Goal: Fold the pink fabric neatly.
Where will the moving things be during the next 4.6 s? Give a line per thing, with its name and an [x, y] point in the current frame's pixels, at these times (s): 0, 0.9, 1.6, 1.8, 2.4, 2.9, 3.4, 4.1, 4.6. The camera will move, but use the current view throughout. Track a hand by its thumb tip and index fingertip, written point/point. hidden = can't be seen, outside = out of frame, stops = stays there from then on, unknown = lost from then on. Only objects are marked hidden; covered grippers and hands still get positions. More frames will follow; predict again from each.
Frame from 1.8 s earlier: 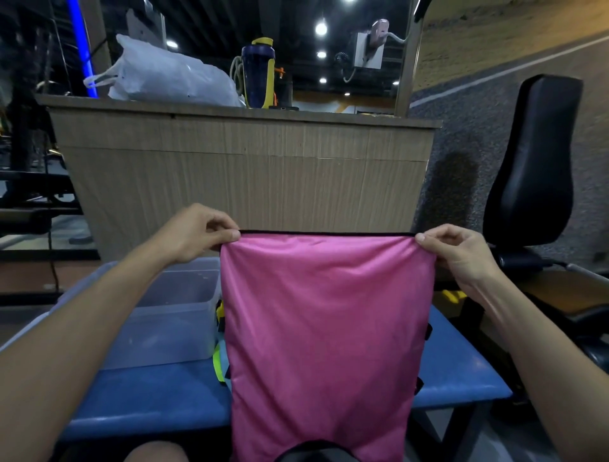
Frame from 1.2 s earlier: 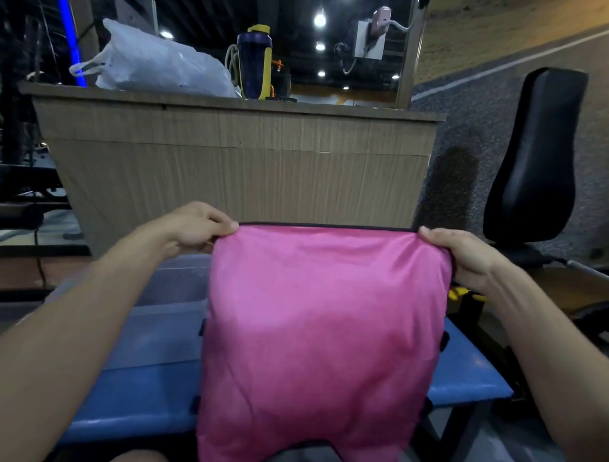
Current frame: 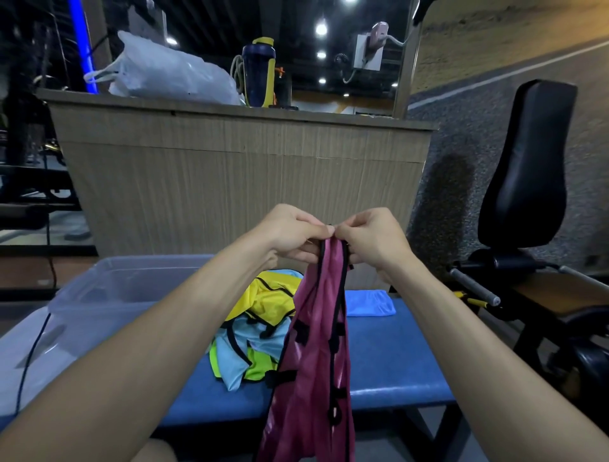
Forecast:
pink sports bib with black trim: [316, 357] [364, 336] [362, 341] [357, 340] [347, 351] [354, 356] [343, 359] [355, 351] [359, 346]
left hand: [333, 234]/[330, 237] [331, 271]/[330, 244] [359, 288]/[356, 278] [353, 278]/[351, 260] [333, 268]/[328, 275] [290, 249]/[294, 256] [288, 247]/[295, 251] [300, 263]/[300, 268] [312, 271]/[288, 267]
right hand: [336, 230]/[334, 241] [377, 214]/[360, 218] [388, 214]/[366, 213] [380, 217]/[359, 213] [365, 225]/[347, 226] [376, 245]/[360, 246] [368, 258]/[353, 261] [378, 248]/[363, 247] [378, 238]/[360, 241]

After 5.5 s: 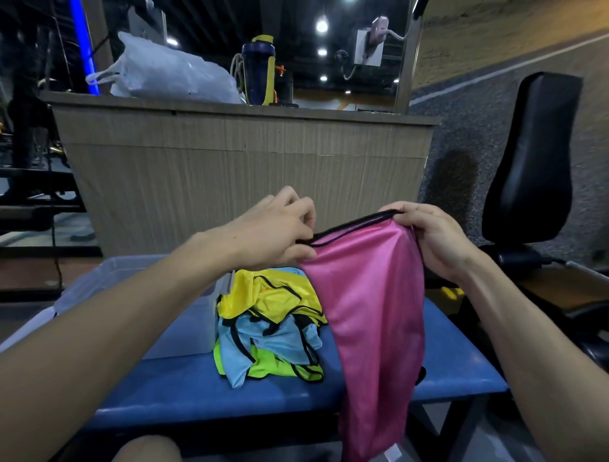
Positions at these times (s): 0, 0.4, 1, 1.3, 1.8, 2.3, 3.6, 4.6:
pink sports bib with black trim: [377, 329] [359, 341] [341, 336] [398, 347] [379, 253] [306, 332] [307, 329] [308, 326]
left hand: [318, 257]/[299, 253] [338, 231]/[298, 237] [350, 195]/[351, 200] [429, 217]/[425, 233] [302, 211]/[310, 206] [212, 333]/[224, 333] [372, 327]/[373, 324] [373, 322]/[379, 316]
right hand: [392, 223]/[378, 218] [392, 223]/[386, 232] [396, 243]/[400, 253] [454, 242]/[461, 250] [320, 199]/[322, 206] [252, 288]/[252, 283] [415, 298]/[416, 298] [379, 327]/[390, 329]

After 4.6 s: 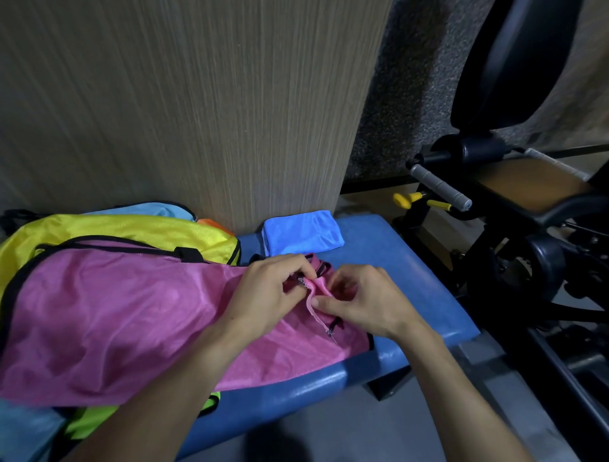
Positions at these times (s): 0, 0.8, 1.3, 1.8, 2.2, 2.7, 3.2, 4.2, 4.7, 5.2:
pink sports bib with black trim: [181, 324] [187, 323] [182, 321] [174, 323] [174, 323] [174, 324] [171, 325] [168, 328] [167, 314] [250, 352]
left hand: [304, 289]/[313, 279] [339, 287]/[343, 272] [333, 279]/[331, 275] [332, 280]/[328, 274] [323, 277]/[311, 274] [324, 258]/[318, 260] [327, 262]/[330, 257] [331, 267]/[331, 263] [374, 284]/[395, 245] [408, 224]/[405, 201]
right hand: [314, 300]/[332, 299] [356, 275]/[345, 268] [345, 272]/[331, 266] [338, 272]/[336, 275] [346, 274]/[346, 274] [353, 263]/[355, 267] [347, 264]/[343, 260] [338, 267]/[335, 265] [372, 235]/[367, 243] [412, 219]/[399, 226]

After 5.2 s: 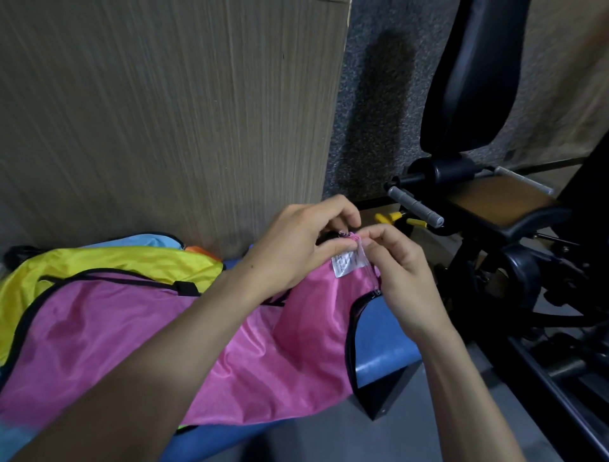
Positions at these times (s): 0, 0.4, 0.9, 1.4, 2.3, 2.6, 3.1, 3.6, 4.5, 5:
pink sports bib with black trim: [224, 362] [231, 358] [193, 346] [193, 341] [307, 383] [301, 355] [296, 354] [294, 348] [301, 352] [303, 351]
left hand: [358, 244]/[354, 224] [356, 258]/[351, 253] [295, 313]/[297, 310] [273, 299]/[270, 292] [343, 325]/[352, 303] [253, 302]/[247, 299] [248, 328]/[236, 307] [190, 295]/[191, 292] [247, 271]/[245, 288] [251, 269]/[247, 267]
right hand: [362, 239]/[352, 246] [367, 260]/[364, 254] [375, 277]/[376, 295] [383, 272]/[387, 281] [438, 266]/[451, 285] [421, 267]/[431, 281] [415, 267]/[427, 279] [430, 272]/[441, 283] [428, 270]/[433, 274] [436, 271]/[439, 278]

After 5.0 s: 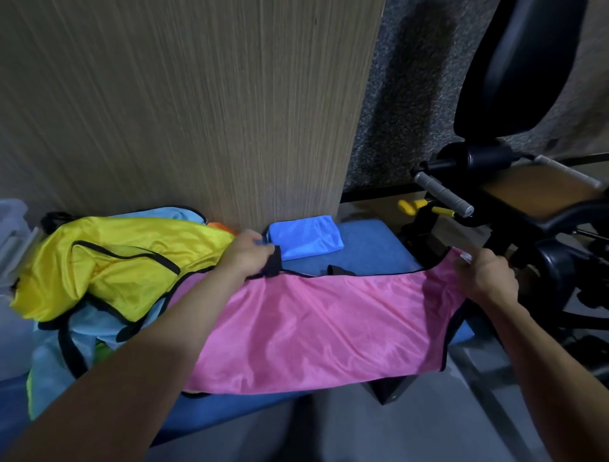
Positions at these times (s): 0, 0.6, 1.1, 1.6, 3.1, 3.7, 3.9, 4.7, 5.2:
pink sports bib with black trim: [319, 331] [303, 330] [307, 318] [324, 333] [276, 329] [279, 326] [279, 329] [277, 325] [275, 322]
left hand: [271, 248]/[267, 245] [356, 331]/[366, 299] [402, 336]/[407, 299] [319, 325]/[327, 303] [205, 272]/[207, 252] [202, 272]/[207, 249] [204, 272]/[209, 250] [312, 361]/[325, 321] [314, 362]/[326, 321]
right hand: [463, 260]/[467, 268] [479, 266]/[478, 281] [491, 256]/[494, 273] [438, 223]/[443, 236] [328, 269]/[321, 275] [328, 265]/[333, 273] [333, 268]/[338, 276] [355, 264]/[343, 261] [340, 258]/[341, 258]

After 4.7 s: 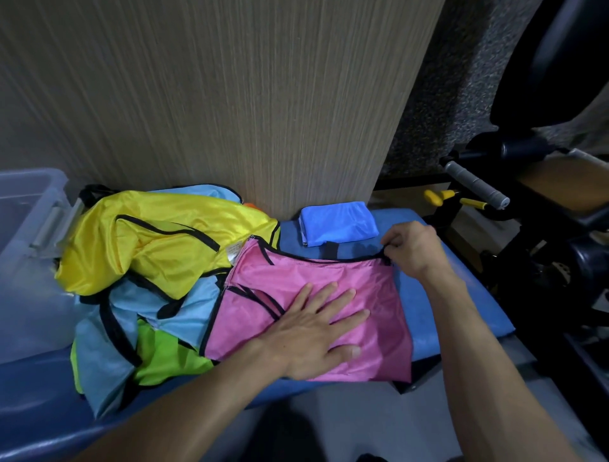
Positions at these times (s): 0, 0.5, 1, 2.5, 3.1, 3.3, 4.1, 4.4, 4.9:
pink sports bib with black trim: [314, 310] [312, 307] [312, 309] [332, 310] [328, 314] [329, 314] [328, 312] [317, 301] [317, 306]
left hand: [355, 347]/[366, 308] [357, 348]/[366, 308] [356, 348]/[367, 308] [330, 313]/[335, 277] [294, 268]/[292, 261] [279, 271]/[286, 268] [292, 268]/[313, 245] [358, 374]/[352, 351] [357, 381]/[342, 365]
right hand: [395, 251]/[382, 247] [381, 244]/[380, 244] [376, 245]/[386, 253] [384, 246]/[394, 244] [384, 276]/[386, 269] [370, 276]/[377, 267] [362, 251]/[372, 256] [363, 267]/[365, 264] [368, 266]/[384, 265]

